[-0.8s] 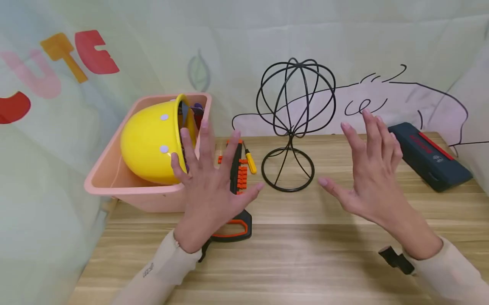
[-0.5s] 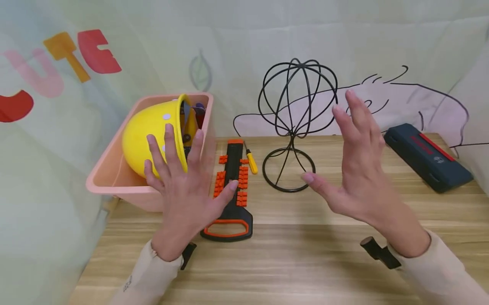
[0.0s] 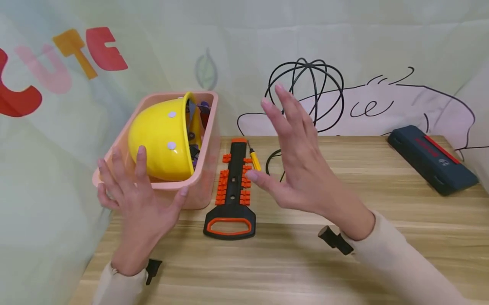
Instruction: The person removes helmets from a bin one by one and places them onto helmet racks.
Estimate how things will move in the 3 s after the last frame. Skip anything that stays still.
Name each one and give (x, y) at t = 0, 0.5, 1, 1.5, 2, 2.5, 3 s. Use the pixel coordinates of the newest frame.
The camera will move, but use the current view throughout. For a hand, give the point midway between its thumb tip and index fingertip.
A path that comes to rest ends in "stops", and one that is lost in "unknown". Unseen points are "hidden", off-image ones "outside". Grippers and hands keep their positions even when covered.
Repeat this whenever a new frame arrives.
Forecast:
yellow hard hat: (164, 138) (164, 138) (164, 138) (163, 140) (162, 141) (160, 134) (159, 107)
left hand: (156, 167) (105, 173) stops
right hand: (247, 139) (203, 141) (178, 129) (170, 120) (167, 120) (179, 110) (202, 92)

